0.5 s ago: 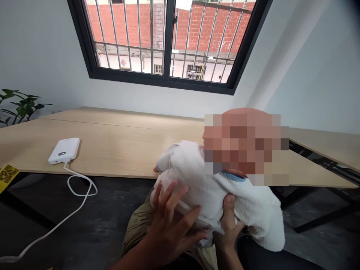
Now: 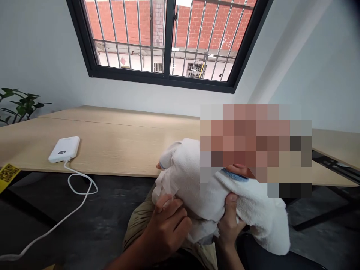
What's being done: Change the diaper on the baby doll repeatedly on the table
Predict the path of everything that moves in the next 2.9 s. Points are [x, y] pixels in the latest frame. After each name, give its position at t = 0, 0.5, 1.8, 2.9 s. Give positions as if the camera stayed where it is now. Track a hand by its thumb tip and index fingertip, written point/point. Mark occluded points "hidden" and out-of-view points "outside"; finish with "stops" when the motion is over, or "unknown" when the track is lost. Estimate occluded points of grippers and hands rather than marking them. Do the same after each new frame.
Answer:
baby doll in white outfit: [218, 189] [216, 187] [199, 180] [243, 163]
thin white diaper: [188, 218] [191, 228] [164, 241] [164, 241]
left hand: [181, 217]/[183, 231] [187, 230]/[177, 242] [161, 171]/[166, 163] [164, 199]/[164, 202]
right hand: [229, 191]/[235, 185] [234, 188]/[246, 180] [223, 197]/[223, 178] [271, 167]/[269, 156]

